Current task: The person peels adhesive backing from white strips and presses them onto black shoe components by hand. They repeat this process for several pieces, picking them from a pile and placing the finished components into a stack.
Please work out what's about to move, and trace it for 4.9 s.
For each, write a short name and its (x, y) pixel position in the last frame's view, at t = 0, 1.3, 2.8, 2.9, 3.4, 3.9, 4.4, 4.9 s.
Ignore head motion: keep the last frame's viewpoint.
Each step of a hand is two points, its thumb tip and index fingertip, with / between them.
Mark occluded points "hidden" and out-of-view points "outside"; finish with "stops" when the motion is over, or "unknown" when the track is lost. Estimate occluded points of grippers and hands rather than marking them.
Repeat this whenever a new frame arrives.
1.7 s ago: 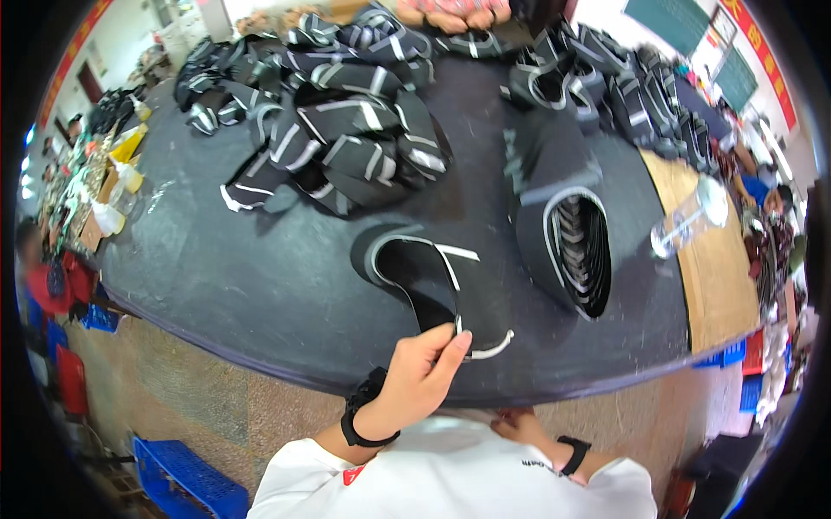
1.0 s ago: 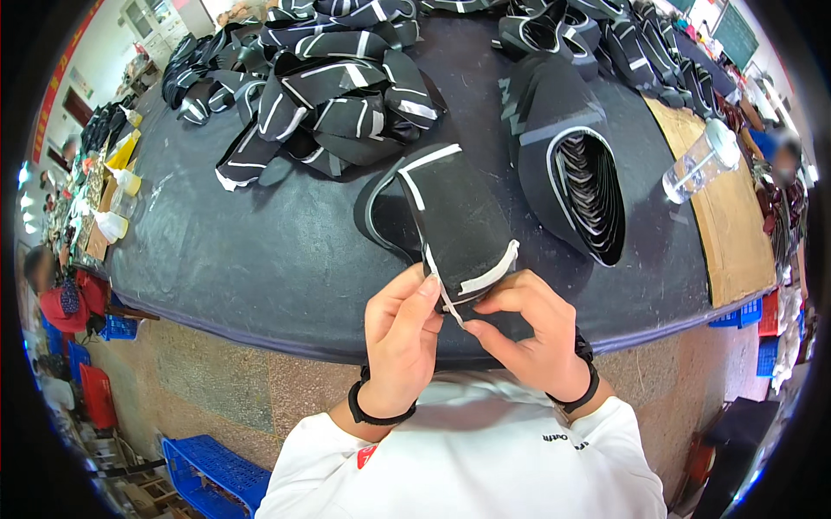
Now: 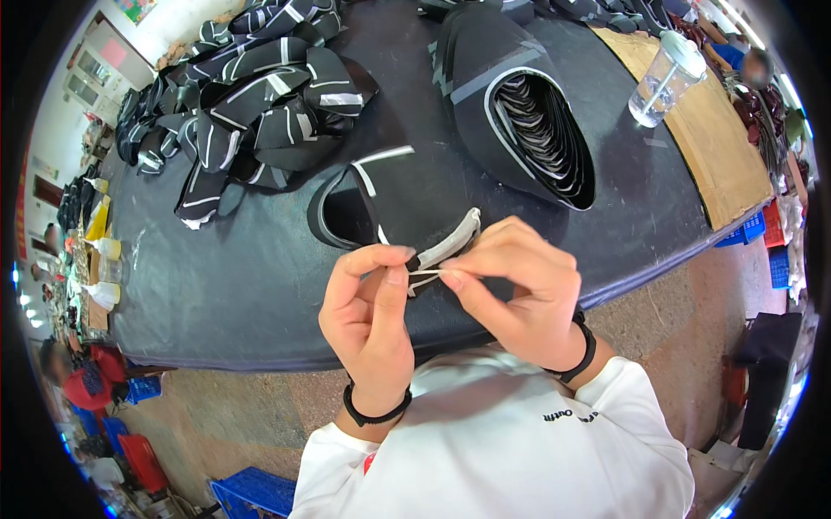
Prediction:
black shoe upper with white strips: (400, 210) (375, 232) (369, 221) (369, 217) (359, 225) stops
left hand: (388, 270)/(384, 249) (432, 274)/(425, 212) (429, 277)/(397, 216) (426, 276)/(407, 226) (444, 273)/(430, 228) (418, 262)/(405, 218) (431, 263)/(422, 224) (400, 250)/(397, 229)
right hand: (451, 272)/(459, 268) (474, 237)/(465, 226) (450, 232)/(443, 214) (448, 233)/(442, 217) (427, 270)/(404, 255) (437, 256)/(438, 248) (416, 254)/(414, 244) (432, 243)/(435, 235)

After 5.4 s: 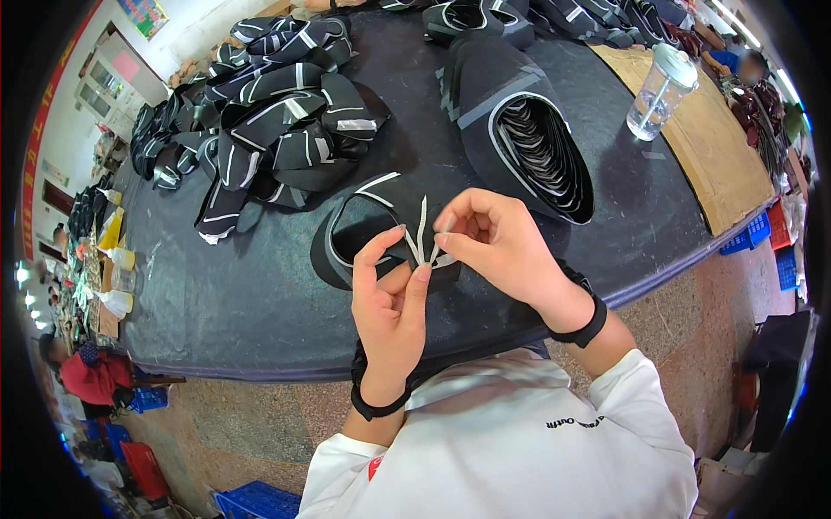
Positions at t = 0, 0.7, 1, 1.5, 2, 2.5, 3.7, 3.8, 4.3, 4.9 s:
black shoe upper with white strips: (374, 228) (372, 236) (367, 231) (364, 228) (366, 227) (372, 227) (406, 251) (411, 258) (419, 270) (419, 273)
left hand: (423, 267)/(394, 233) (400, 257)/(408, 232) (402, 252)/(407, 229) (400, 246)/(409, 224) (397, 245)/(408, 221) (388, 241)/(407, 210) (438, 309)/(413, 252) (434, 316)/(414, 270) (432, 362)/(452, 357) (446, 384)/(446, 375)
right hand: (438, 240)/(442, 240) (428, 298)/(424, 288) (430, 298)/(423, 289) (432, 295)/(428, 285) (438, 295)/(428, 287) (444, 296)/(437, 286) (471, 261)/(464, 254) (469, 266)/(463, 260) (463, 303)/(465, 296) (459, 322)/(461, 314)

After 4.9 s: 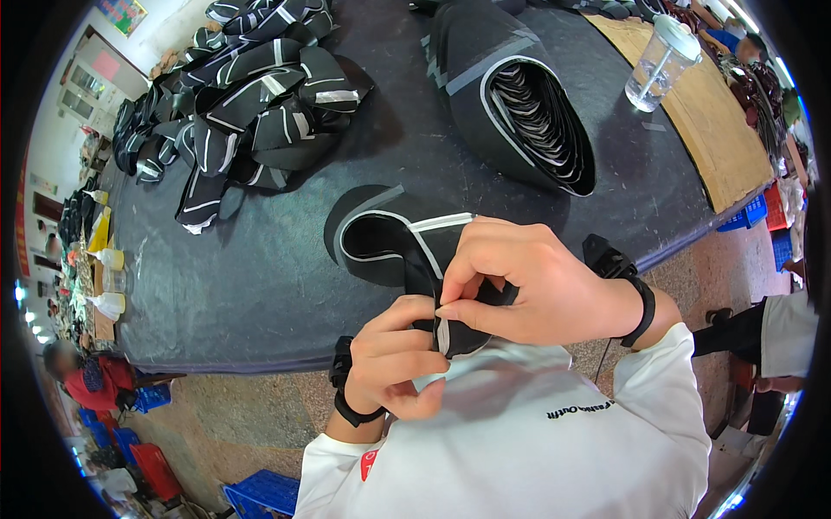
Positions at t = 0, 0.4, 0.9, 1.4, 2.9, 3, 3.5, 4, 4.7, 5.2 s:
black shoe upper with white strips: (409, 253) (415, 262) (420, 259) (419, 259) (429, 286) (450, 330) (470, 229) (558, 143) (534, 109) (518, 97)
black shoe upper with white strips: (330, 80) (330, 80) (330, 80) (330, 80) (330, 80) (330, 80) (330, 80) (330, 80) (330, 80) (304, 61)
left hand: (444, 374)/(443, 364) (443, 386)/(429, 374) (437, 327)/(410, 356) (435, 325)/(411, 355) (468, 394)/(456, 384) (448, 438)/(467, 424) (352, 344)/(311, 326) (175, 281)/(162, 250) (434, 136)/(408, 87) (314, 40)/(309, 32)
right hand: (455, 307)/(457, 298) (473, 266)/(456, 262) (461, 316)/(466, 302) (460, 314)/(467, 300) (487, 404)/(503, 380) (521, 434)/(508, 427) (578, 376)/(573, 359) (596, 262)/(575, 253) (577, 216)/(600, 159) (562, 218)/(586, 140)

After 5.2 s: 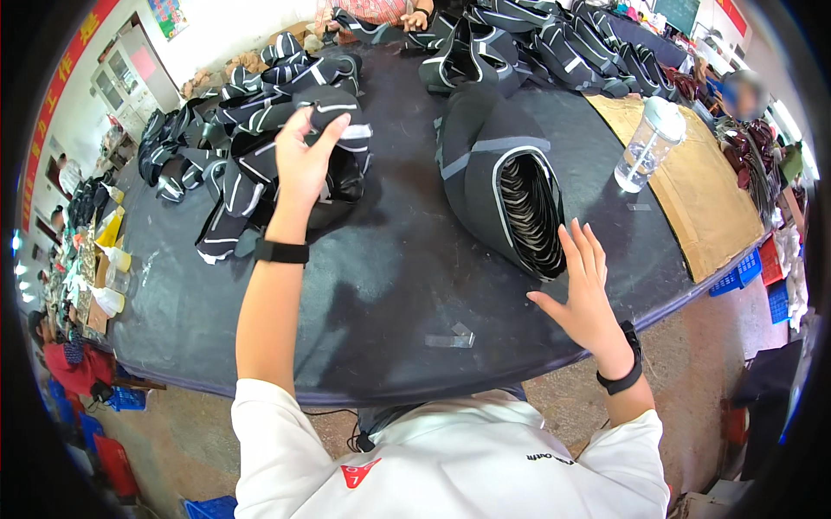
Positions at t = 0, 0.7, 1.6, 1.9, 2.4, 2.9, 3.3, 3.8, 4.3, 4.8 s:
black shoe upper with white strips: (335, 136) (403, 239) (406, 238) (403, 229) (380, 221) (380, 220) (386, 210) (388, 215) (403, 256) (404, 262)
left hand: (345, 118)/(342, 109) (406, 291)/(409, 259) (418, 283)/(419, 268) (417, 276)/(410, 279) (375, 233)/(395, 243) (367, 221)/(391, 231) (382, 220)/(402, 228) (387, 221)/(397, 231) (373, 217)/(375, 230) (396, 246)/(376, 207)
right hand: (541, 294)/(565, 227) (440, 273)/(425, 251) (443, 270)/(438, 258) (435, 268)/(434, 260) (414, 281)/(418, 275) (413, 283)/(416, 276) (420, 277)/(423, 271) (408, 270)/(412, 265) (423, 254)/(429, 249) (435, 253)/(430, 237)

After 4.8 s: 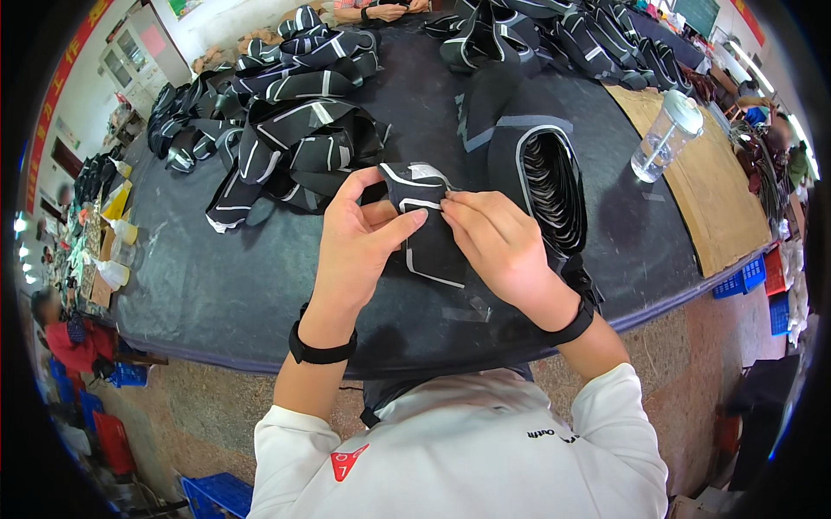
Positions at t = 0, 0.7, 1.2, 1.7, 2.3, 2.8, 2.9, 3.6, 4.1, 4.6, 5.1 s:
black shoe upper with white strips: (426, 231) (424, 261) (426, 266) (428, 269) (426, 270) (432, 268) (429, 268) (409, 259) (418, 272) (418, 273) (408, 275)
left hand: (421, 213)/(400, 174) (431, 245)/(428, 215) (437, 254)/(432, 222) (439, 261)/(435, 221) (436, 260)/(435, 225) (442, 252)/(444, 224) (441, 236)/(440, 223) (386, 227)/(390, 239) (394, 239)/(382, 220) (398, 241)/(393, 234) (376, 233)/(376, 233)
right hand: (459, 222)/(457, 204) (469, 219)/(468, 208) (475, 218)/(462, 192) (469, 215)/(462, 196) (468, 218)/(461, 198) (463, 216)/(463, 205) (460, 220)/(459, 209) (424, 268)/(435, 257) (429, 235)/(427, 242) (413, 217)/(418, 230) (413, 249)/(416, 242)

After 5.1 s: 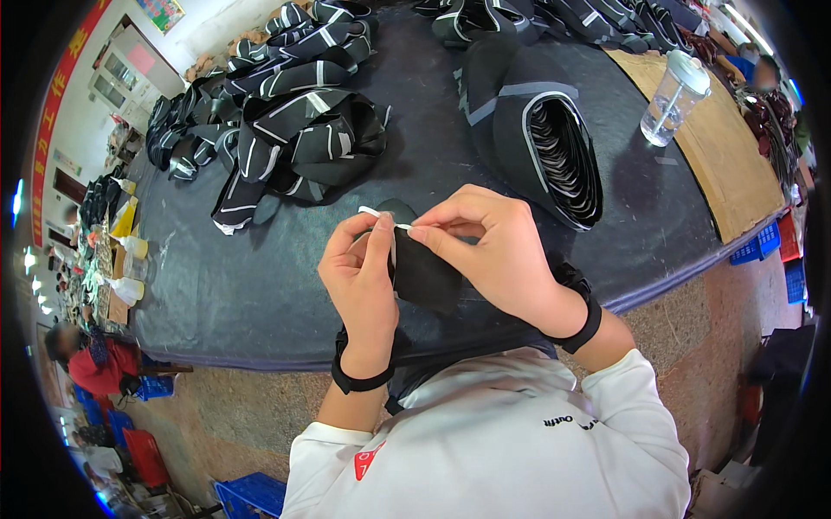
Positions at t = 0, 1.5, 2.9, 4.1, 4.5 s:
black shoe upper with white strips: (418, 259) (389, 221) (382, 216) (378, 221) (376, 225)
left hand: (381, 218)/(382, 218) (340, 195)/(342, 199) (336, 208)/(341, 209) stops
right hand: (421, 232)/(423, 224) (394, 243)/(408, 248) (396, 254)/(402, 237) (390, 249)/(402, 239) (390, 256)/(420, 217)

